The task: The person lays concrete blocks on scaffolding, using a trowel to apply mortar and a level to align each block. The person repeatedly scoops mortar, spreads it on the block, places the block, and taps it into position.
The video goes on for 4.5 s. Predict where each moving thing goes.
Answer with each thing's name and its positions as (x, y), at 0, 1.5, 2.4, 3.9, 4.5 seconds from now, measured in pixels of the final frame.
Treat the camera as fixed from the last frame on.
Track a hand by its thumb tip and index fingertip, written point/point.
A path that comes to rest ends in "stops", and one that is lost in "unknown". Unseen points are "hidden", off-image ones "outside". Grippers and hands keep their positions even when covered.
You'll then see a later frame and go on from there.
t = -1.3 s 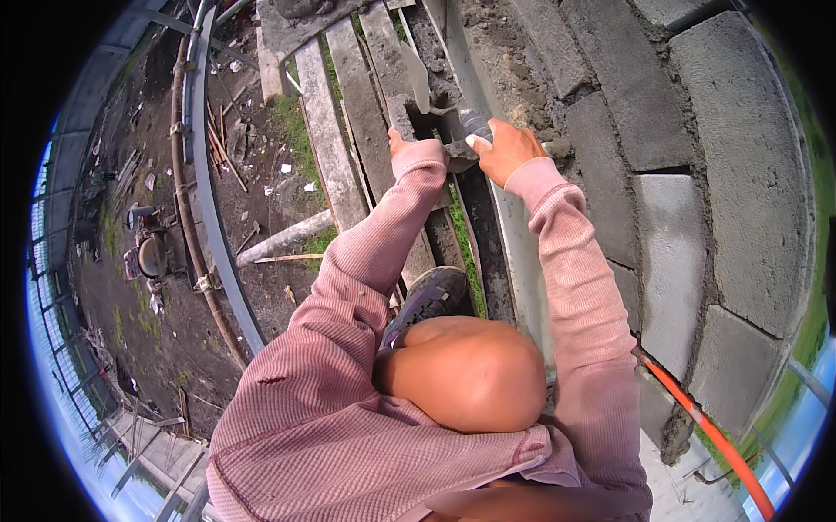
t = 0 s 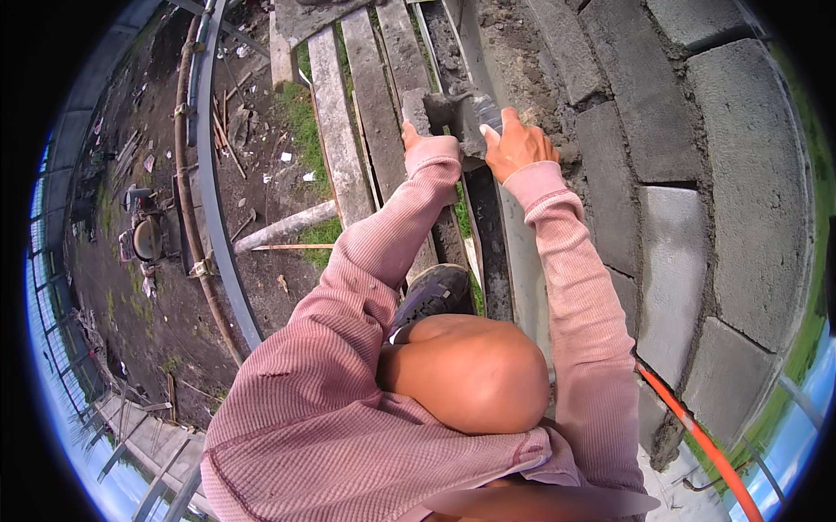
steel trowel with dark handle: (457, 97) (463, 106) (461, 97) (484, 75) (487, 73)
left hand: (432, 134)/(406, 124) (422, 134)/(417, 132) (414, 125)/(420, 123) (428, 139)/(425, 148) (431, 142)/(422, 160)
right hand: (491, 129)/(516, 123) (486, 137)/(503, 141) (491, 141)/(508, 136) (498, 132)/(515, 129) (499, 125)/(513, 129)

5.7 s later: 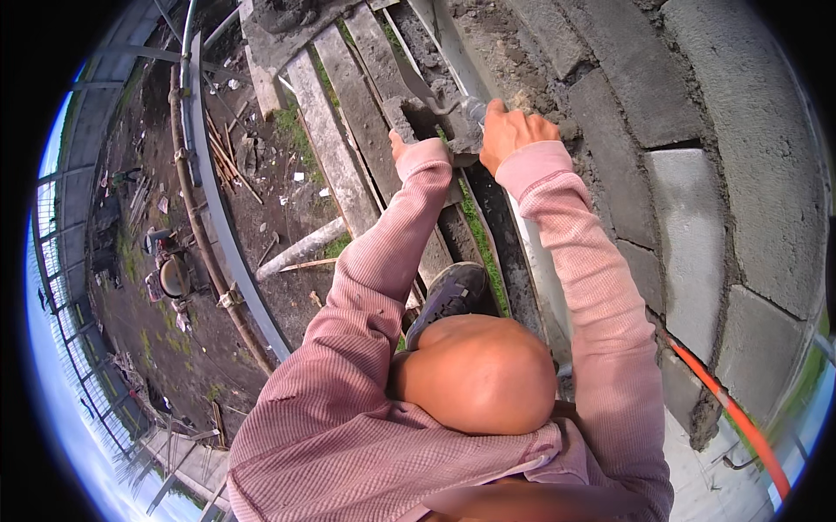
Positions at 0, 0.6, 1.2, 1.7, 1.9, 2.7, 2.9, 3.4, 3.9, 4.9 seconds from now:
short hollow concrete block: (428, 125) (418, 130) (378, 150) (278, 244) (294, 189) (549, 155) (594, 201) (805, 273) hidden (752, 373)
steel trowel with dark handle: (441, 104) (453, 117) (534, 150) (416, 156) (415, 163) (415, 163) (415, 163) (415, 163) (415, 163) hidden
left hand: (389, 131)/(421, 137) (436, 149)/(422, 159) (341, 145)/(346, 157) (282, 200)/(284, 207) (338, 137)/(335, 143) (495, 72)/(487, 71) (567, 121)/(557, 118) unknown
right hand: (498, 142)/(502, 125) (486, 154)/(500, 148) (525, 199)/(538, 180) (396, 201)/(408, 168) (437, 199)/(444, 186) (598, 317)/(594, 294) (637, 390)/(616, 351) (578, 521)/(568, 503) outside unknown

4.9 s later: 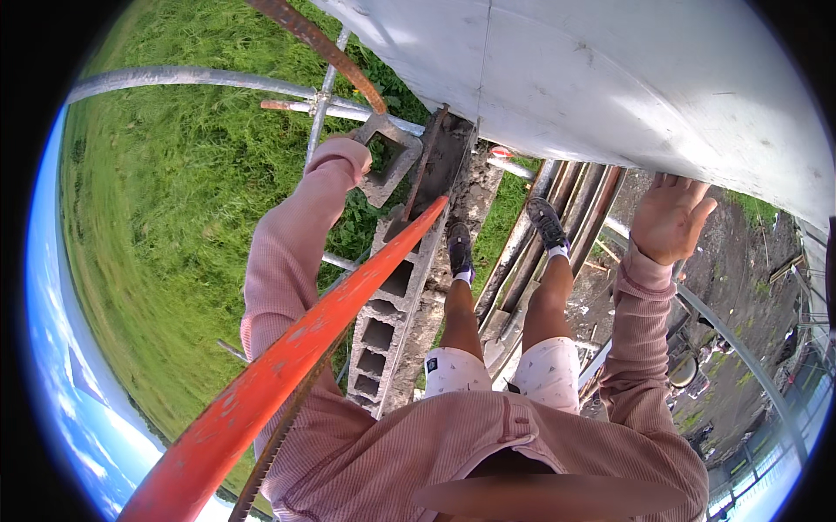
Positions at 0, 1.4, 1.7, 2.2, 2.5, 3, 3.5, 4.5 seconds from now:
short hollow concrete block: (387, 159) (424, 156) (423, 154) (428, 156) (431, 152) (430, 153) (433, 140) (435, 142)
left hand: (357, 161)/(356, 142) (396, 160)/(396, 142) (397, 156)/(398, 140) (404, 160)/(404, 154) (401, 154)/(403, 149) (405, 158)/(405, 146) (412, 156)/(411, 148) (420, 153)/(420, 137)
right hand: (719, 205)/(707, 152) (468, 164)/(469, 158) (451, 166)/(458, 154) (462, 155)/(463, 148) (461, 159)/(468, 149) (472, 154)/(471, 151) (412, 147)/(427, 159) (435, 153)/(448, 161)

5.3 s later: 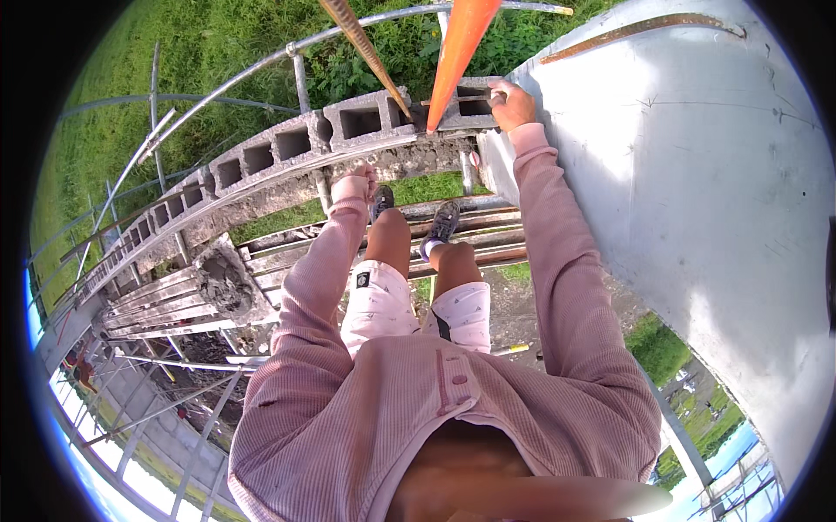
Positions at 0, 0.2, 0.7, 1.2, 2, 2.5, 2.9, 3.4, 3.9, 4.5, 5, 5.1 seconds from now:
steel trowel with dark handle: hidden (322, 261) (322, 261) (322, 261) (322, 261) (322, 261) (322, 261) (322, 261) (322, 261) (318, 261) (368, 243) (398, 221)
left hand: (364, 160)/(373, 171) (412, 206)/(416, 208) (509, 144)/(514, 143) (497, 109)/(479, 115) (487, 106)/(485, 112) (489, 107)/(479, 121) (485, 107)/(481, 115) (496, 109)/(487, 120) (423, 250)/(434, 252) (416, 315)/(412, 319) (398, 302)/(394, 303) (381, 297)/(379, 298)
right hand: (497, 94)/(491, 85) (506, 95)/(502, 83) (498, 86)/(480, 69) (470, 67)/(477, 71) (453, 65)/(459, 62) (441, 59)/(453, 57) (447, 68)/(460, 72) (452, 70)/(470, 72) (519, 70)/(518, 82) (345, 260)/(336, 248) (395, 254)/(398, 248) (423, 243)/(426, 239)

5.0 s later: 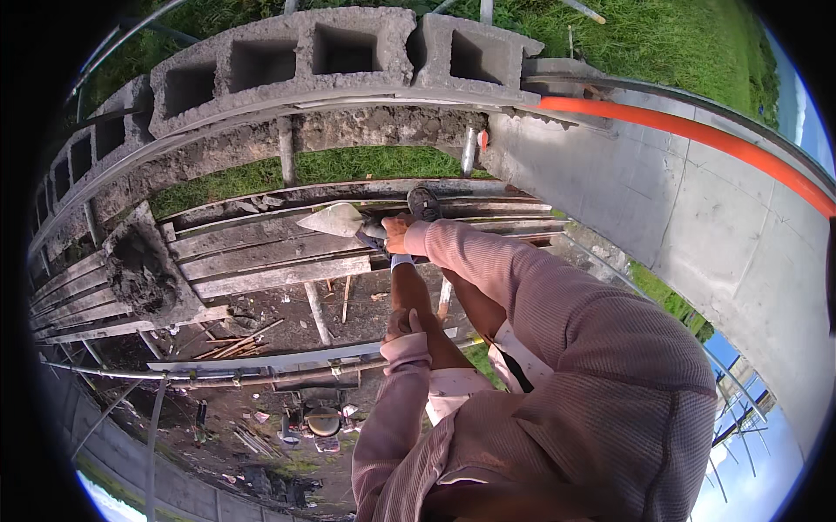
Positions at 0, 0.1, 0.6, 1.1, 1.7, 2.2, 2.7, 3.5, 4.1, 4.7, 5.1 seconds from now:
steel trowel with dark handle: (355, 227) (406, 203) (472, 190) (535, 147) (508, 127) (462, 130) (471, 200) (504, 333) (579, 144) (596, 200) (540, 245)
left hand: (413, 312)/(404, 313) (390, 306)/(384, 307) (326, 308)/(315, 291) (304, 315)/(297, 296) (320, 316)/(312, 302) (315, 313)/(307, 300) (305, 304)/(300, 290) (261, 262)/(263, 253) (217, 331)/(218, 322) (257, 260)/(255, 257) (265, 240)/(264, 234)
right hand: (387, 243)/(391, 235) (431, 233)/(431, 228) (452, 213)/(456, 215) (504, 136)/(501, 140) (478, 119)/(477, 119) (438, 130)/(429, 125) (456, 202)/(443, 205) (481, 335)/(474, 336) (534, 142)/(535, 146) (541, 227)/(545, 231) (512, 326)/(523, 297)

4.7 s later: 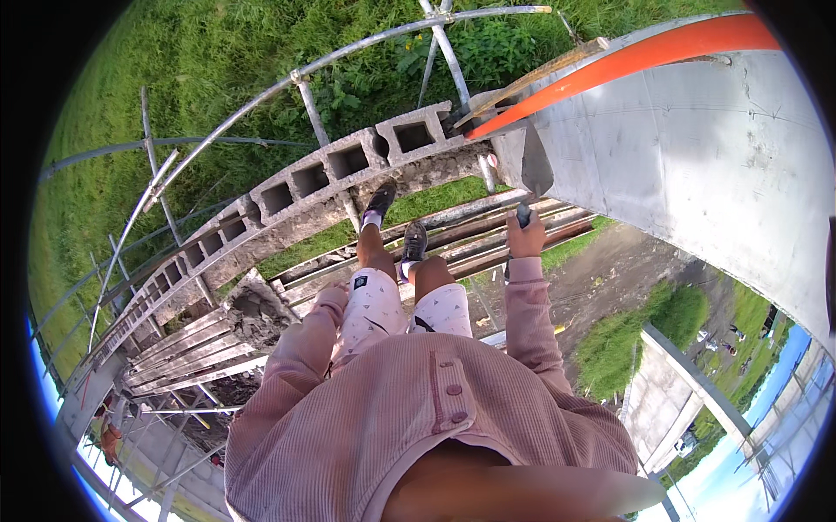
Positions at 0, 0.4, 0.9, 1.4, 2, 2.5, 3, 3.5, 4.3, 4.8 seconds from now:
steel trowel with dark handle: (533, 183) (466, 232) (414, 48) (406, 43) (403, 221) (296, 203) (337, 316) (426, 356) (431, 307) (424, 291)
left hand: (346, 287)/(345, 287) (347, 272)/(347, 269) (349, 321)/(349, 320) (319, 290)/(327, 301) (422, 244)/(429, 253) (312, 200)/(318, 216) (350, 305)/(361, 315) (436, 345)/(446, 354) (448, 299)/(459, 311) (436, 281)/(447, 293)
right hand: (512, 216)/(519, 217) (470, 279)/(480, 262) (437, 59)/(439, 54) (404, 66)/(410, 74) (418, 268)/(421, 254) (542, 115)/(541, 119) (455, 85)/(450, 83) (447, 91)/(441, 90) (450, 100)/(439, 92) (446, 103)/(434, 96)

